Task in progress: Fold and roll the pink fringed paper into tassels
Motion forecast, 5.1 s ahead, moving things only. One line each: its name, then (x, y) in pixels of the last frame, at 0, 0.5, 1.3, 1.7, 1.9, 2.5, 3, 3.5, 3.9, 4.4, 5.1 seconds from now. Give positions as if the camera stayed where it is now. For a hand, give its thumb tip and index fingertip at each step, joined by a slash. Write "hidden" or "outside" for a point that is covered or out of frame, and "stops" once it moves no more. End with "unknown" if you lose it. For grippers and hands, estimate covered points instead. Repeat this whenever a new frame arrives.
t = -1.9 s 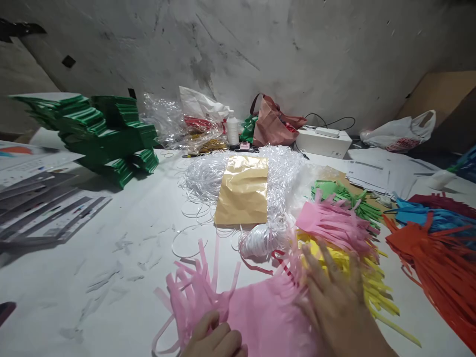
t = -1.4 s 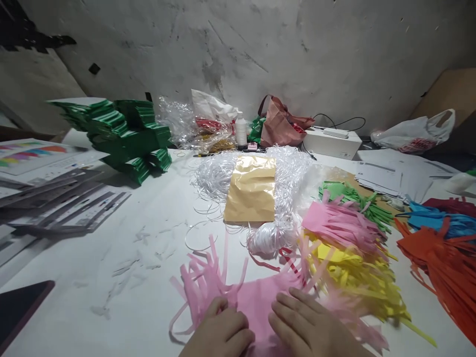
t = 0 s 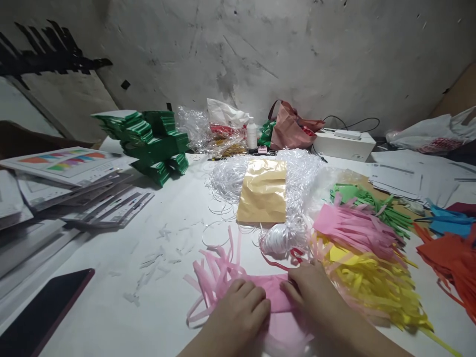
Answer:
pink fringed paper sheet: (272, 299) (272, 296) (269, 297) (270, 296) (264, 298) (269, 304) (268, 299) (267, 303) (266, 299) (261, 301) (263, 302)
left hand: (269, 309)/(268, 316) (260, 302)/(268, 310) (246, 287)/(247, 301) (245, 280)/(245, 295) (245, 281)/(246, 295) (260, 301)/(265, 304) (254, 299)/(261, 309) (241, 302)/(247, 311) (243, 290)/(248, 301) (242, 291)/(247, 302) (251, 298)/(254, 310)
right hand: (285, 279)/(291, 293) (285, 299)/(287, 308) (285, 277)/(283, 274) (295, 273)/(286, 274) (281, 288)/(282, 300) (279, 295)/(276, 297) (283, 297)/(280, 307) (291, 291)/(290, 305) (293, 282)/(290, 295) (274, 298)/(278, 308) (273, 292)/(274, 308)

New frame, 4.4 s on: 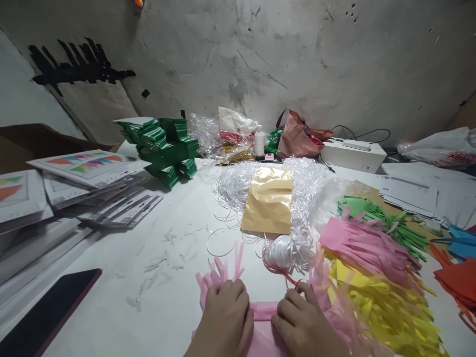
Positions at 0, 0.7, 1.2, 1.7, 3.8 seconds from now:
pink fringed paper sheet: (263, 317) (266, 319) (269, 324) (270, 327) hidden
left hand: (244, 304)/(249, 317) (253, 313)/(256, 326) (255, 319)/(255, 340) (251, 321)/(253, 332) unknown
right hand: (278, 316)/(281, 327) (277, 309)/(277, 326) (285, 317)/(288, 337) (289, 311)/(288, 323) unknown

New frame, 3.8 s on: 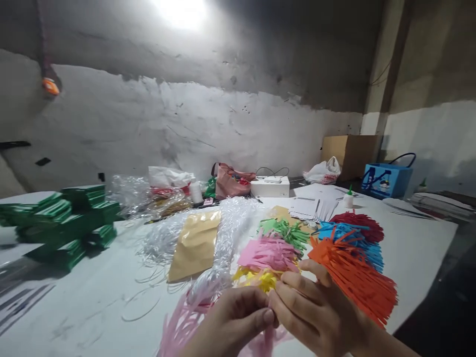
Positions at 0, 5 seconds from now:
pink fringed paper sheet: (264, 322) (209, 278)
right hand: (291, 311)/(272, 303) (211, 274)/(209, 287)

